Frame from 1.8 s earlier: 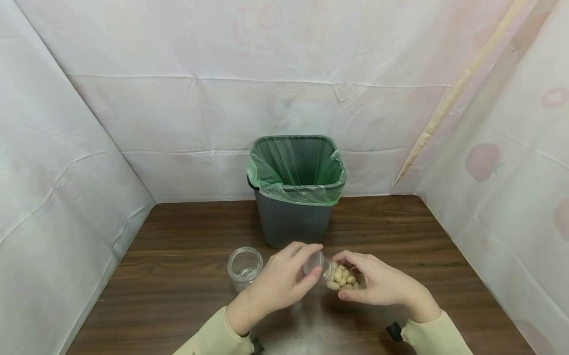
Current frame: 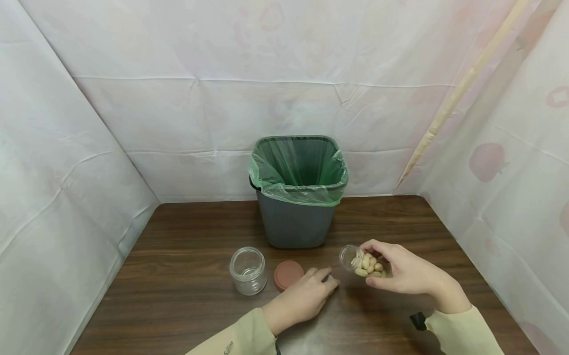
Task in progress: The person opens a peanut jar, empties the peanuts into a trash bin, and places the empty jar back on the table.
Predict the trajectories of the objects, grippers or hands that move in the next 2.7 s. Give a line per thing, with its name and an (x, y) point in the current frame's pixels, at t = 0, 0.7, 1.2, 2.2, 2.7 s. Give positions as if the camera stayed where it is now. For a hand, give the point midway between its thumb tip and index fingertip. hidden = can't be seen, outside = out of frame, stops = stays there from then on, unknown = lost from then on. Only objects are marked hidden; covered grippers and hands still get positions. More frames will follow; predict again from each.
small clear peanut jar: (365, 263) (365, 259) (370, 255) (379, 235) (390, 187)
left hand: (332, 290) (334, 289) (290, 225) (267, 155) (264, 161)
right hand: (362, 269) (364, 267) (369, 263) (378, 242) (391, 192)

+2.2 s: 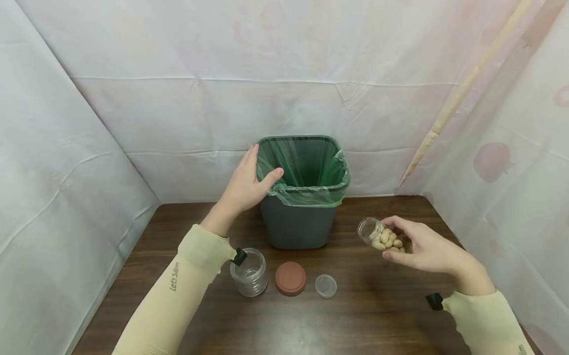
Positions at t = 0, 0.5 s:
small clear peanut jar: (381, 237) (393, 188)
right hand: (381, 244) (393, 193)

